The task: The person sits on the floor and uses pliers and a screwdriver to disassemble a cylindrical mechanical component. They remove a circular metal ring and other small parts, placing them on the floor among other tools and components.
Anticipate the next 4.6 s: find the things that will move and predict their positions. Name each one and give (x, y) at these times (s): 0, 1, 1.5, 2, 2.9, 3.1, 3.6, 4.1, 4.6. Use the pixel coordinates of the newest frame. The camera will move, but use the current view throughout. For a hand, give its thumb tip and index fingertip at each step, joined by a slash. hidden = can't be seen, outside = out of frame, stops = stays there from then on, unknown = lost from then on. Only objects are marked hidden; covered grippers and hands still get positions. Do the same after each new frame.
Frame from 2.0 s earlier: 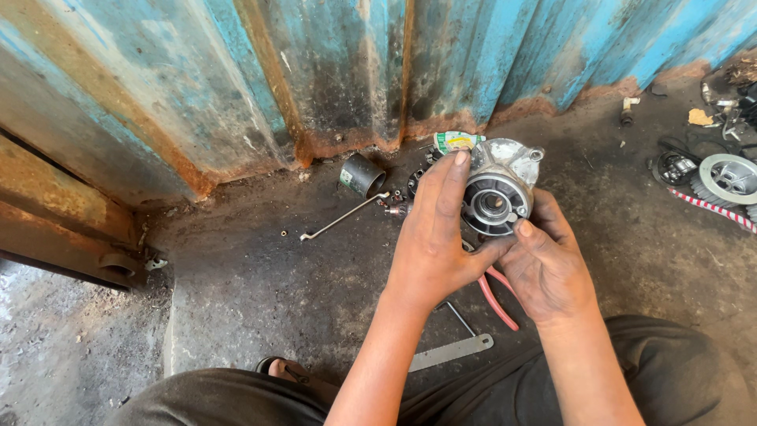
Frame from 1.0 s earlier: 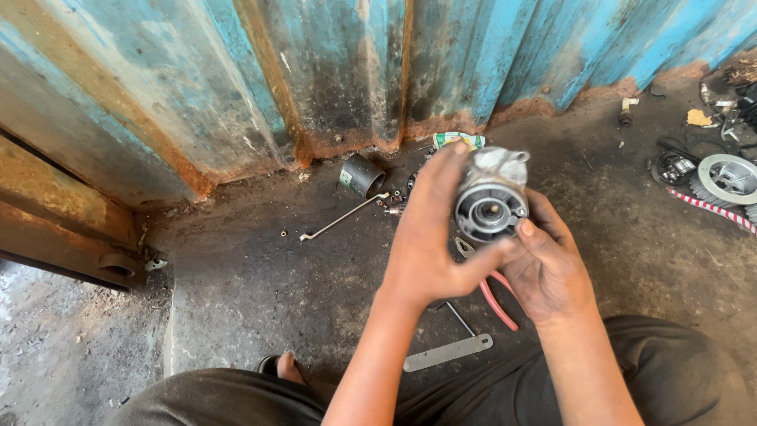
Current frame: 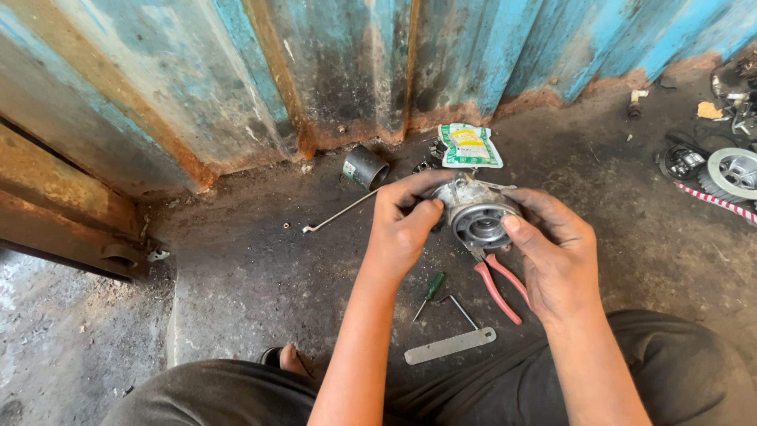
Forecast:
round silver metal motor housing: (477, 215) (484, 217) (485, 216) (485, 217) (516, 200) (521, 197) (521, 190) (480, 204) (473, 207)
left hand: (437, 204)/(457, 180) (442, 217)/(479, 183) (433, 211)/(460, 180) (445, 213)/(476, 184) (270, 205)/(282, 153) (326, 183)/(338, 146) (336, 174)/(350, 146) (444, 185)/(452, 186) (437, 195)/(448, 183)
right hand: (512, 222)/(510, 196) (510, 217)/(512, 194) (513, 214)/(513, 192) (514, 214)/(512, 194) (550, 198)/(546, 187) (554, 199)/(549, 187) (555, 196)/(546, 184) (512, 208)/(507, 191) (502, 213)/(502, 194)

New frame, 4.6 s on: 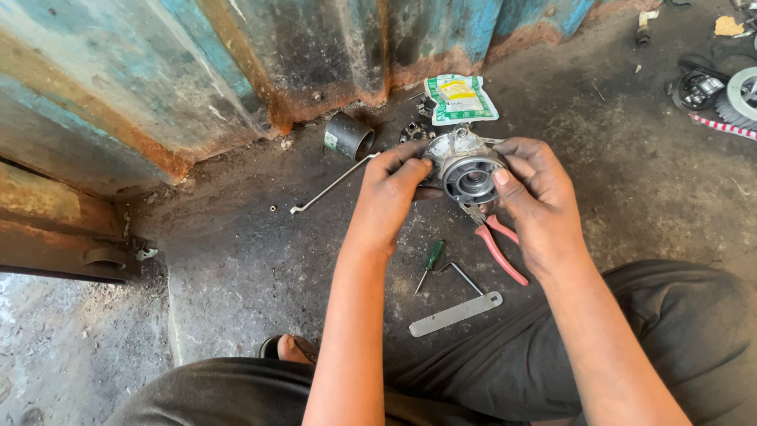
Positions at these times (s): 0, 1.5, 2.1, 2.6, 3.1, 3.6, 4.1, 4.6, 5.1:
round silver metal motor housing: (466, 169) (463, 172) (457, 171) (459, 167) (461, 177) (444, 206) (405, 227) stops
green-handled screwdriver: (431, 264) (431, 264) (431, 264) (431, 264) (431, 264) (431, 264) (432, 268) (457, 224) (443, 221)
left hand: (424, 160)/(436, 145) (429, 166)/(442, 146) (417, 162)/(439, 148) (422, 174)/(444, 137) (410, 144)/(424, 144) (419, 170)/(421, 173) (389, 200)/(377, 195) (378, 230)/(373, 223) (382, 223)/(373, 212)
right hand: (499, 172)/(498, 151) (492, 178)/(495, 154) (483, 184)/(487, 158) (490, 178)/(492, 154) (493, 173)/(492, 154) (458, 195)/(454, 183) (445, 268)/(432, 238) (452, 228)/(459, 213) (440, 219)/(442, 206)

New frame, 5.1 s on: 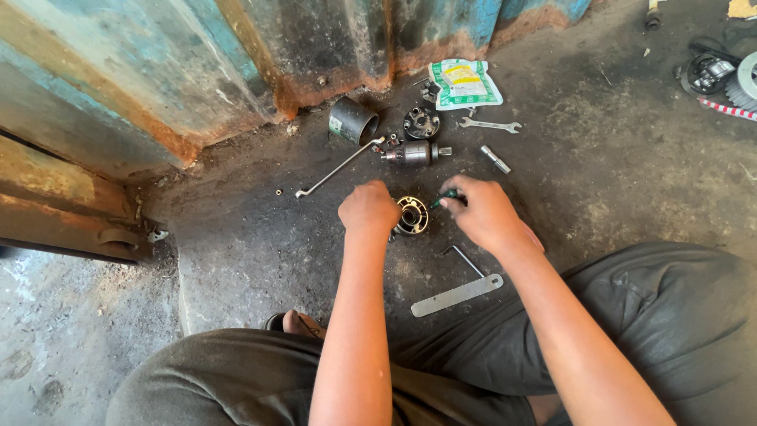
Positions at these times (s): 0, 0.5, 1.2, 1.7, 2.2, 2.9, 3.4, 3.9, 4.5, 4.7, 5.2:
round silver metal motor housing: (409, 215) (411, 215) (412, 220) (415, 234) stops
green-handled screwdriver: (444, 200) (443, 201) (424, 203) (412, 205) (412, 215) (407, 223) stops
red-handled pliers: (529, 234) (529, 234) (529, 234) (529, 234) (501, 254) (440, 378) hidden hidden (380, 357) hidden hidden
left hand: (385, 206)/(377, 196) (386, 203)/(387, 194) (406, 221)/(384, 201) (411, 212)/(412, 200) (426, 215)/(412, 201) (415, 215)/(407, 201) (417, 215)/(401, 217) (417, 222)/(408, 214) (412, 217)/(411, 206) (417, 218)/(408, 207) (413, 225)/(413, 214)
right hand: (441, 201)/(444, 188) (441, 200)/(449, 198) (423, 206)/(425, 191) (422, 202)/(417, 179) (483, 255)/(506, 211) (437, 276)/(420, 208) (434, 226)/(456, 154) (428, 230)/(426, 172) (420, 260)/(403, 206) (429, 220)/(461, 137) (406, 240)/(414, 166)

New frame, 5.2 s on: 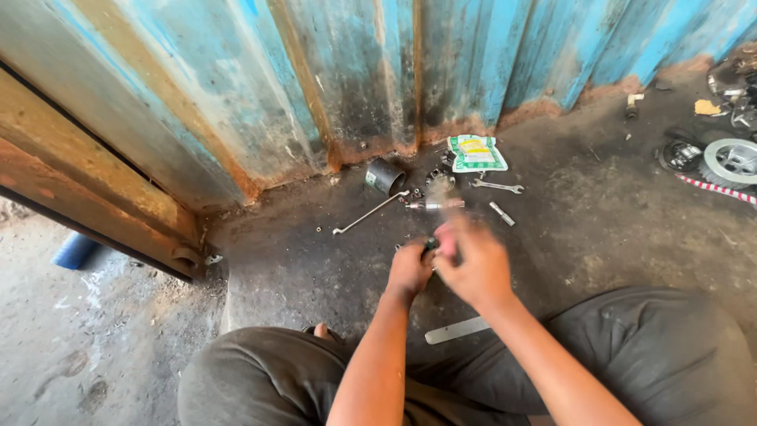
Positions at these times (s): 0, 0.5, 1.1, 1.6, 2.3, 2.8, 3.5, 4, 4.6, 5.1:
red-handled pliers: (445, 225) (434, 254) (453, 204) (488, 211) (428, 217) (462, 207) (429, 233) (450, 203) (432, 252) (438, 223)
right hand: (432, 246)/(441, 192) (437, 267)/(425, 222) (453, 238)/(464, 186) (463, 228)/(502, 186) (436, 256)/(436, 197) (459, 235)/(484, 191) (440, 256)/(433, 207) (452, 243)/(467, 185) (438, 271)/(431, 224) (445, 250)/(443, 196)

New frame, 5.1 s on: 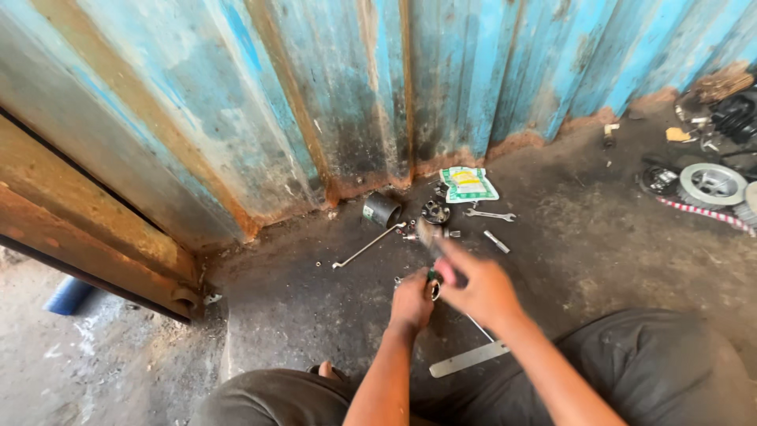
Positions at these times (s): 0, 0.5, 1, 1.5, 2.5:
red-handled pliers: (438, 256) (456, 230) (464, 263) (434, 273) (459, 263)
right hand: (445, 280)/(440, 228) (454, 265)/(464, 218) (442, 280)/(439, 253) (442, 295)/(430, 253) (446, 274)/(448, 234)

